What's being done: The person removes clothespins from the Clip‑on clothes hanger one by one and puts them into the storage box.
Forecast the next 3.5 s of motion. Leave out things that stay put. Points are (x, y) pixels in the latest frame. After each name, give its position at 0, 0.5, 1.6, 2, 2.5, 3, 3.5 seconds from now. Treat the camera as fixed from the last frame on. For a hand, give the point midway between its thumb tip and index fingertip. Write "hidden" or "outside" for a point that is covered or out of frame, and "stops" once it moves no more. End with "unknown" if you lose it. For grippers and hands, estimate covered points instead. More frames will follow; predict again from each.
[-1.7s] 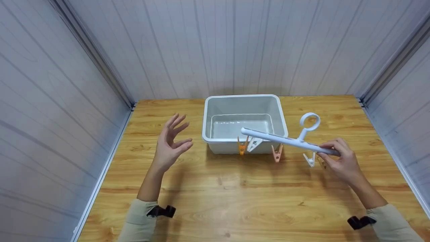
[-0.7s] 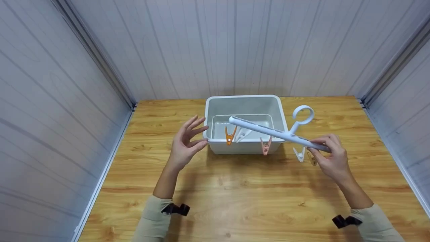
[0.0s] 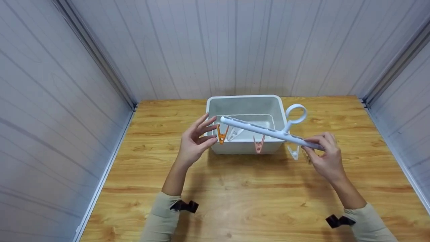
pale blue clip hanger: (284, 135) (279, 136) (273, 139) (276, 135) stops
orange clothespin: (222, 136) (219, 138) (212, 139) (212, 136) (213, 134) (210, 135) (208, 136)
white clothespin: (234, 134) (230, 135) (223, 137) (224, 134) (224, 134) (225, 138) (226, 139)
left hand: (211, 125) (216, 125) (209, 126) (208, 126) (213, 132) (211, 135) (208, 137)

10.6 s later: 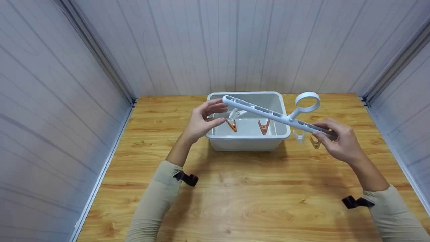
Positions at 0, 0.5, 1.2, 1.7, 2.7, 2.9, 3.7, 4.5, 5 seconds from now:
pale blue clip hanger: (289, 120) (288, 120) (288, 120) (288, 124) (288, 124) (288, 124) (287, 124) (288, 128) (281, 126)
white clothespin: (236, 114) (235, 114) (236, 116) (235, 121) (241, 125) (240, 127) (243, 129) (239, 133) (238, 126)
left hand: (222, 109) (225, 114) (230, 116) (233, 119) (240, 124) (242, 124) (243, 127) (240, 132) (239, 126)
right hand: (311, 129) (310, 129) (309, 127) (310, 129) (310, 130) (309, 130) (310, 131) (310, 132) (301, 134)

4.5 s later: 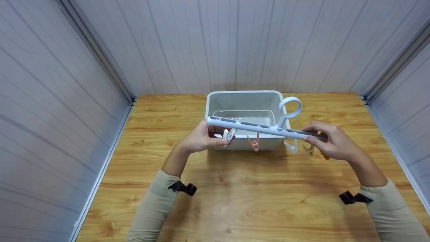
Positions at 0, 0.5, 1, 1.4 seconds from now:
pale blue clip hanger: (277, 131) (271, 129) (268, 127) (267, 129)
white clothespin: (228, 136) (228, 129) (226, 124) (227, 124)
left hand: (230, 135) (228, 129) (227, 124) (228, 124)
right hand: (300, 136) (291, 137) (286, 138) (284, 140)

